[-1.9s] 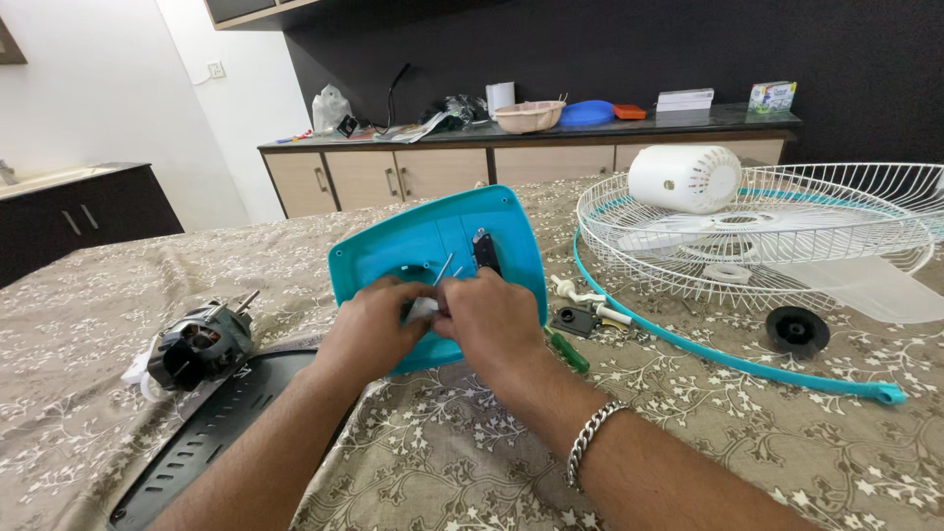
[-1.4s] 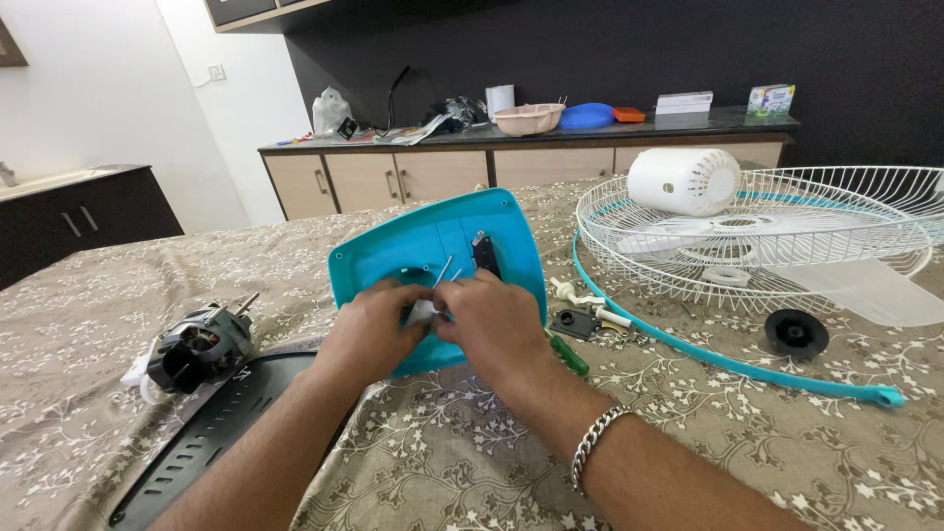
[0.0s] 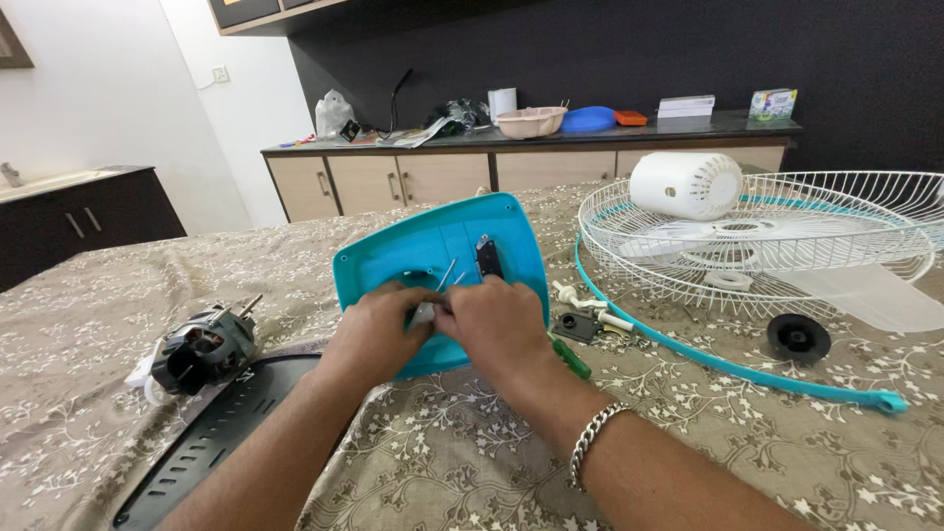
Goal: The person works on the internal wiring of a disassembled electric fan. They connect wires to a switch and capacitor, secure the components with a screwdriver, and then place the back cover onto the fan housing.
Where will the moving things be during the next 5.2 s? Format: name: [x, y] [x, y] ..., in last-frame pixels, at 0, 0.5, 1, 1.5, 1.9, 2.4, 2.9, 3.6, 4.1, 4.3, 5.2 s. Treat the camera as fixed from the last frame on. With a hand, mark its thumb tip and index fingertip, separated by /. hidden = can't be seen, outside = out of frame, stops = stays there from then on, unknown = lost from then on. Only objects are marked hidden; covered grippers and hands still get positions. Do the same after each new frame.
green-handled screwdriver: [568, 355] [568, 355] [533, 327] [486, 289] [478, 334] [477, 333] [473, 335] hidden hidden hidden hidden
right hand: [432, 317]/[454, 313] [544, 278]/[562, 284] [559, 330]/[577, 325] [474, 297]/[479, 269] [459, 344]/[473, 325] [459, 342]/[471, 327] [458, 345]/[461, 326] [457, 356]/[431, 323] [459, 355]/[432, 313] [448, 363]/[411, 324] [447, 366]/[408, 336]

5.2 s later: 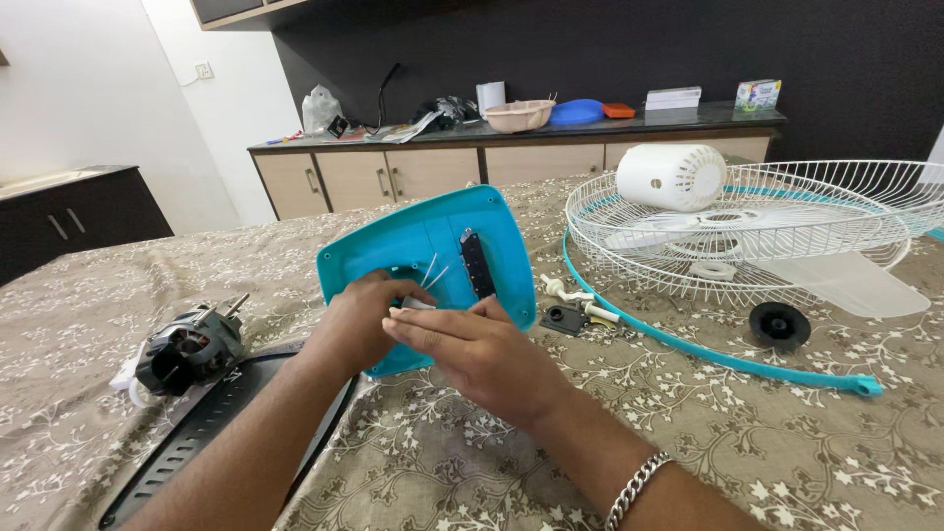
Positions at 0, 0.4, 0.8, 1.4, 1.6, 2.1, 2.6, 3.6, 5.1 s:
right hand: [431, 361]/[391, 331] [453, 350]/[417, 323] [432, 352]/[401, 346] [448, 344]/[402, 324] [442, 346]/[406, 340] [431, 341]/[430, 314] [438, 352]/[432, 328] [424, 311]/[445, 300] [422, 328]/[410, 355]

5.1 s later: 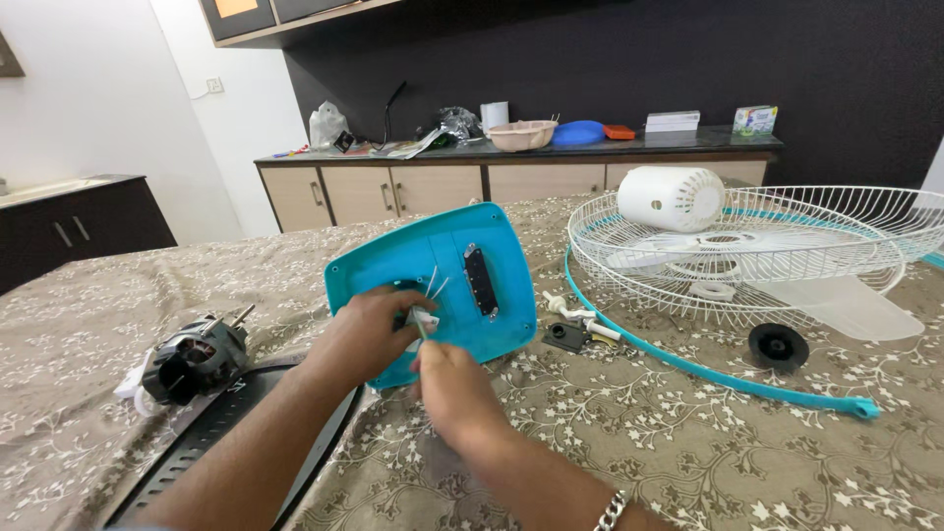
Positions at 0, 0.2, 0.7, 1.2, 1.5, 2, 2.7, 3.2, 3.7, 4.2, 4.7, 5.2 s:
green-handled screwdriver: [423, 336] [480, 266] hidden hidden hidden hidden hidden hidden hidden hidden [574, 367] [574, 367]
metal fan motor: [196, 361] [196, 361] [196, 361] [188, 347] [181, 347] [179, 364] stops
left hand: [419, 330]/[426, 308] [408, 306]/[395, 287] [344, 317]/[329, 309] [233, 345]/[237, 342] [199, 370]/[206, 353] [245, 393]/[237, 359] [248, 390]/[247, 382] [249, 392]/[248, 383] [254, 392]/[255, 389] [290, 365]/[288, 367] [449, 387]/[457, 381] [337, 314]/[324, 315]
right hand: [428, 345]/[416, 372] [484, 287]/[481, 305] [548, 326]/[560, 318] [534, 331]/[552, 318] [533, 316]/[551, 310] [492, 332]/[504, 319] [476, 377]/[483, 361] [474, 386]/[481, 367] [477, 394]/[480, 375] [448, 366]/[456, 362] [453, 353]/[416, 353] [501, 342]/[516, 356]

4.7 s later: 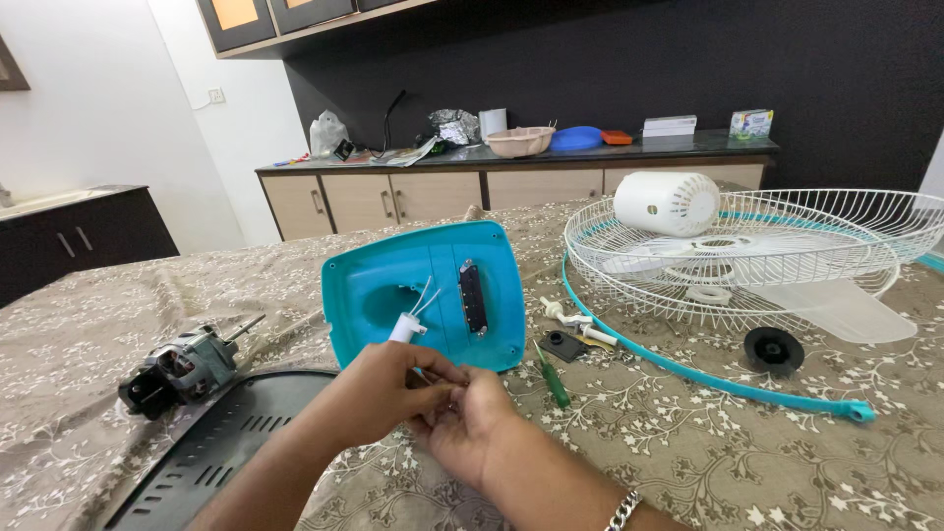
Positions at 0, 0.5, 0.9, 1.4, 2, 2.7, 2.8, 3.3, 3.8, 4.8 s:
black slotted cover plate: [229, 445] [229, 445] [229, 445] [229, 445] [239, 461] [228, 230] [298, 256] [435, 266] [425, 300] [421, 308]
left hand: [446, 393]/[454, 388] [335, 322]/[321, 323] [337, 341]/[329, 352] [199, 427]/[184, 426] [158, 461]/[164, 459] [182, 295]/[165, 276] [267, 320]/[258, 302] [343, 308]/[329, 282] [336, 334]/[334, 325] [335, 339]/[326, 334]
right hand: [450, 360]/[413, 360] [498, 348]/[514, 362] [564, 361]/[565, 358] [532, 383]/[542, 369] [404, 458]/[437, 445] [467, 233]/[390, 286] [473, 214]/[401, 258] [514, 250]/[519, 216] [508, 280]/[524, 247] [520, 278]/[521, 265]

